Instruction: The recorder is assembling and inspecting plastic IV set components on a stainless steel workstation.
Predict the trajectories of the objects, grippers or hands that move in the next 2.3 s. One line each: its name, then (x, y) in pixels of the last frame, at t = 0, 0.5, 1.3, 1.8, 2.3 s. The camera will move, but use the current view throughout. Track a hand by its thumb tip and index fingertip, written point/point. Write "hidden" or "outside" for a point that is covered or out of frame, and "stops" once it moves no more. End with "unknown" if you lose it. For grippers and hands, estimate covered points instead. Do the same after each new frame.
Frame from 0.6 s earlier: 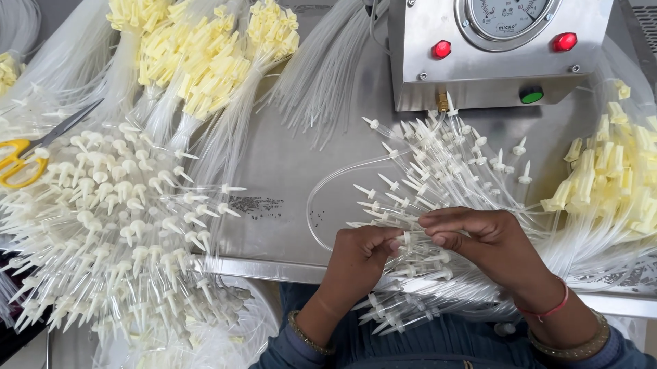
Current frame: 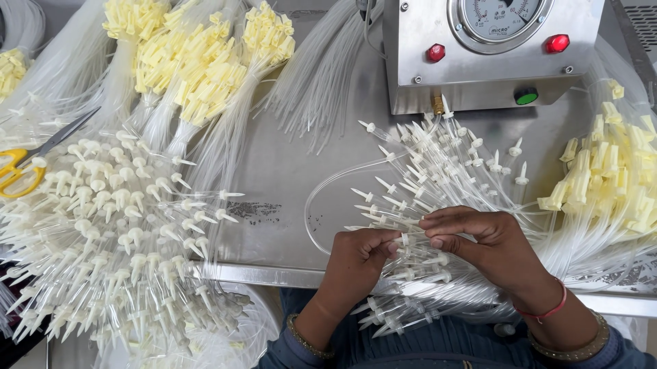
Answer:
clear IV tube with white fitting: (403, 240) (403, 240) (404, 233) (397, 257) (379, 277)
left hand: (397, 242)/(401, 234) (397, 242)/(401, 234) (390, 237)/(394, 230) (398, 260)/(392, 248) (381, 285)/(378, 269)
right hand: (438, 246)/(428, 234) (438, 245)/(428, 233) (439, 227)/(431, 218) (446, 253)/(442, 232) (440, 253)/(432, 231)

